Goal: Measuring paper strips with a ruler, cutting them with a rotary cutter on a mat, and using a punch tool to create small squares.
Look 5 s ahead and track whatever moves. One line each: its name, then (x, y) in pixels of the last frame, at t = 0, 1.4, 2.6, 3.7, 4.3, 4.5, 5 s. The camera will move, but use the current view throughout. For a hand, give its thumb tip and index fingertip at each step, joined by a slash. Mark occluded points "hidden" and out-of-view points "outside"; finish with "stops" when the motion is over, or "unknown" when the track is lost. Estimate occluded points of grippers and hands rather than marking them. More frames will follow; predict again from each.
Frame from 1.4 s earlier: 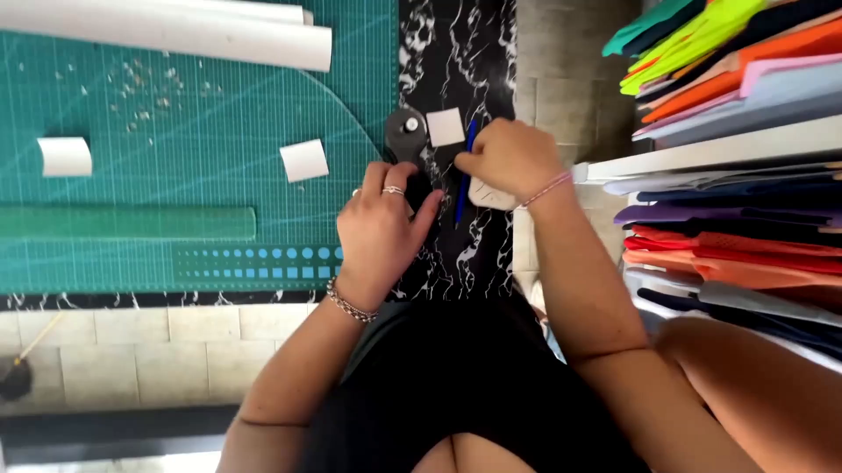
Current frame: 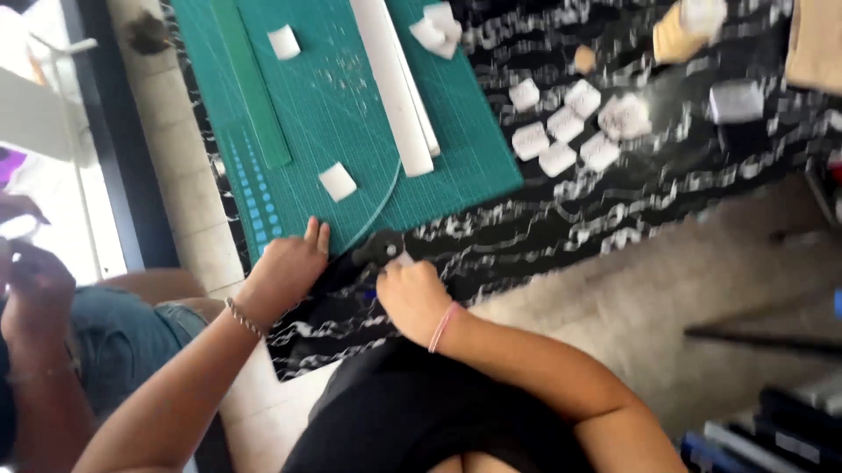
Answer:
black rotary cutter: (364, 259) (396, 259) (678, 116) stops
blue pen: (374, 292) (599, 241) (706, 145) stops
white corner punch with blue button: hidden (622, 266) (777, 184) (772, 111) stops
thin white paper offcut: (378, 210) (408, 198) (700, 73) (438, 145) (441, 92) stops
small white paper square: (338, 181) (338, 181) (338, 181) (338, 181) (338, 181) (338, 181) (352, 226)
small white paper square: (401, 261) (401, 261) (401, 261) (401, 261) (401, 261) (401, 261) (432, 303)
left hand: (305, 262)/(324, 226) (402, 286)/(374, 272) (691, 142)/(694, 124) (440, 206)/(454, 231) (387, 114)/(394, 109) (355, 200)/(342, 193) (358, 241)/(339, 235)
right hand: (390, 289)/(391, 291) (595, 243)/(592, 237) (762, 149)/(795, 133) (780, 86)/(795, 86) (565, 216)/(569, 215) (513, 257)/(518, 254) (437, 300)/(429, 300)

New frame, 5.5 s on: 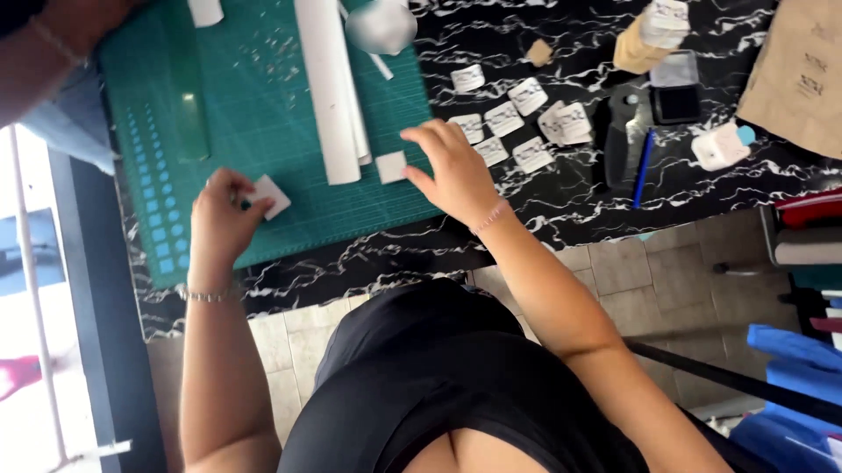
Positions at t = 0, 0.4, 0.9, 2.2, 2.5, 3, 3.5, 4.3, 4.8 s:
white corner punch with blue button: (721, 146) (721, 146) (738, 134) (413, 126) (406, 144) (419, 122) (422, 132) (388, 105) (389, 111)
small white paper square: (268, 197) (394, 193) (366, 165) (380, 144) (371, 142) (380, 143) (391, 157) (346, 145) (347, 142)
left hand: (272, 205)/(249, 195) (388, 201)/(375, 193) (347, 189)/(369, 153) (384, 150)/(372, 158) (371, 144)/(359, 154) (378, 154)/(365, 168) (395, 168)/(358, 155) (353, 151)/(350, 147) (351, 149)/(320, 127)
right hand: (408, 171)/(403, 137) (636, 172)/(649, 166) (698, 130)/(773, 121) (437, 114)/(416, 93) (419, 147)/(407, 119) (431, 137)/(426, 86) (430, 149)/(420, 90) (404, 125)/(399, 66) (405, 134)/(400, 70)

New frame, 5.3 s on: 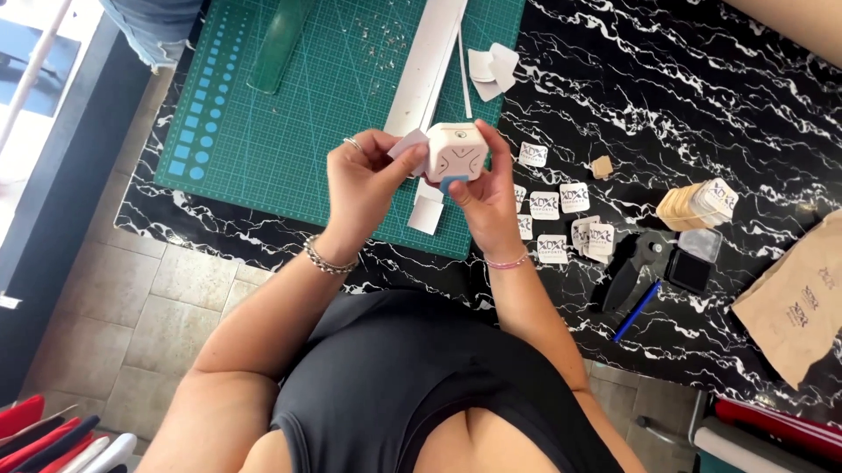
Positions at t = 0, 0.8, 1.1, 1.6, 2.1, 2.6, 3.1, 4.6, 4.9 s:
white corner punch with blue button: (457, 154) (481, 135) (476, 137) (468, 153) (476, 134) (465, 155) (510, 152) (500, 198) (467, 208)
small white paper square: (409, 148) (420, 140) (432, 152) (432, 160) (419, 154) (427, 166) (440, 162) hidden hidden
left hand: (428, 149)/(413, 155) (423, 145)/(416, 155) (431, 160)/(422, 163) (432, 160)/(424, 159) (420, 156)/(419, 154) (435, 165)/(422, 162) (442, 163)/(440, 148) (426, 234)/(426, 207) (437, 230)/(427, 211)
right hand: (451, 184)/(479, 123) (481, 156)/(508, 106) (478, 163)/(501, 107) (466, 174)/(492, 121) (479, 161)/(506, 100) (466, 187)/(486, 119) (508, 175)/(536, 129) (512, 214)/(513, 170) (466, 231)/(490, 175)

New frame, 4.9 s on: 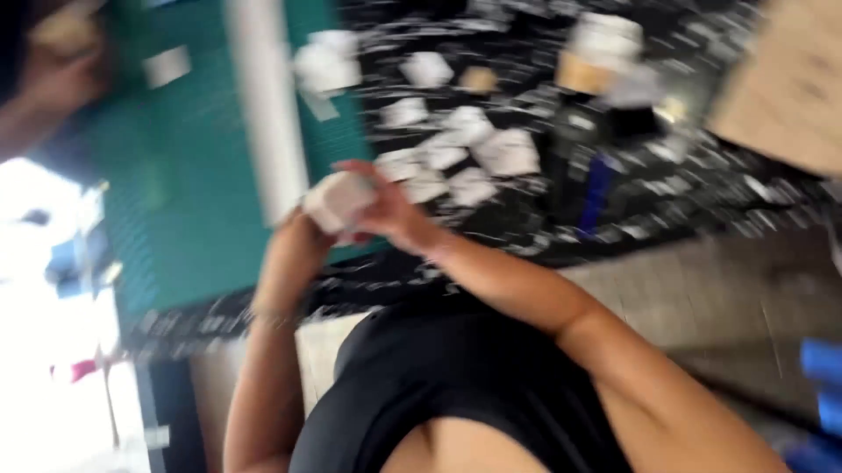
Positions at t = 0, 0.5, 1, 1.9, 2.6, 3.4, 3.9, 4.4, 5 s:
white corner punch with blue button: (341, 201) (575, 200) (760, 310) (755, 285) (751, 289) (671, 220) (455, 230) (409, 224) (283, 119)
ink pad with hinged lid: (634, 105) (634, 105) (634, 105) (687, 110) (690, 119) (501, 159) (111, 214) (17, 79) (17, 79)
left hand: (343, 231)/(329, 219) (475, 222)/(470, 189) (625, 167)/(619, 107) (648, 168)/(701, 67) (645, 168)/(708, 70) (481, 148)/(509, 145) (138, 227)/(139, 210) (157, 242)/(140, 210) (323, 263)/(311, 236)
right hand: (349, 221)/(346, 160) (587, 221)/(577, 176) (764, 329)/(758, 295) (764, 302)/(750, 270) (757, 305)/(748, 276) (664, 214)/(637, 223) (462, 245)/(449, 218) (414, 246)/(409, 208) (299, 156)/(290, 88)

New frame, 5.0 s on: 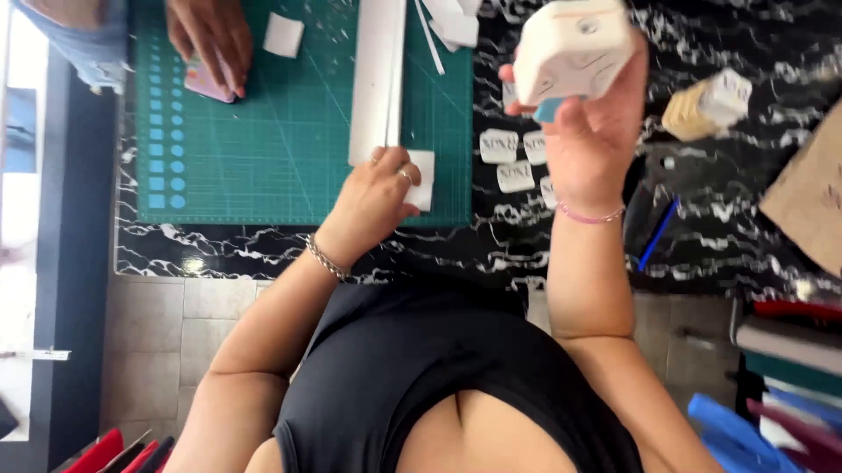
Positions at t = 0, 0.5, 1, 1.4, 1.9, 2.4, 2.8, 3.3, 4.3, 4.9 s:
white corner punch with blue button: (574, 55) (487, 3) outside outside outside outside outside outside outside (509, 3)
small white paper square: (421, 164) (435, 100) outside outside outside outside outside (466, 13) (456, 9) (455, 31)
left hand: (410, 215)/(414, 184) (442, 150)/(438, 145) outside outside outside outside outside outside (468, 16)/(447, 27) (466, 39)/(447, 48)
right hand: (573, 102)/(600, 26) (516, 29)/outside (554, 19)/outside (553, 26)/outside (529, 22)/outside (542, 13)/outside (555, 11)/outside (526, 31)/outside (546, 16)/outside (518, 45)/outside

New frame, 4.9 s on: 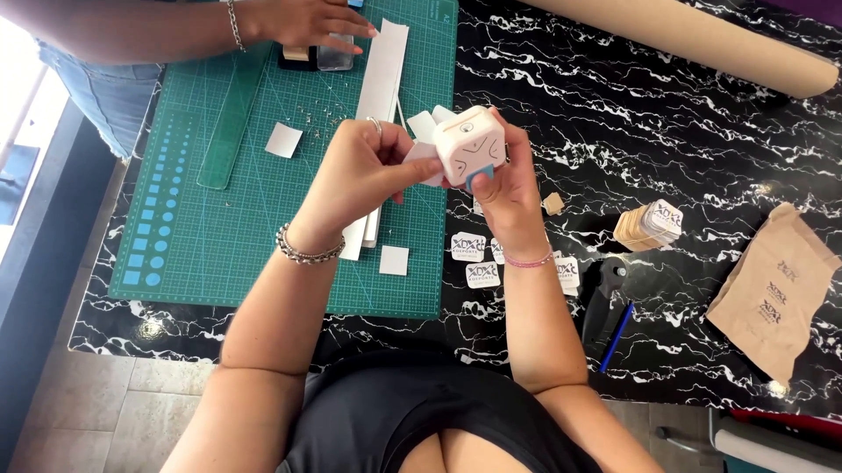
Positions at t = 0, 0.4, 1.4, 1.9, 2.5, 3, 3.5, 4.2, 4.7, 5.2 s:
white corner punch with blue button: (470, 146) (471, 133) (480, 144) (560, 113) (589, 114) (624, 112) (624, 124) (640, 127) (616, 157) (552, 134)
long white paper strips: (380, 95) (380, 95) (380, 95) (380, 95) (386, 139) (378, 119) (328, 170) (292, 198) (261, 259) (246, 253)
small white paper square: (425, 162) (423, 131) (436, 158) (435, 144) (441, 153) stops
left hand: (433, 171)/(417, 175) (443, 133)/(434, 136) (451, 165)/(429, 179) (443, 149)/(422, 166) (398, 176)/(344, 108) (358, 180)/(338, 149) (282, 251)/(262, 203) (233, 241)/(244, 205) (180, 275)/(237, 218) (403, 255)/(401, 250)
right hand: (476, 177)/(492, 118) (477, 162)/(489, 116) (483, 177)/(496, 141) (561, 143)/(583, 101) (589, 139)/(612, 101) (620, 141)/(645, 101) (629, 140)/(652, 103) (643, 146)/(674, 112) (630, 147)/(637, 124) (555, 153)/(584, 106)

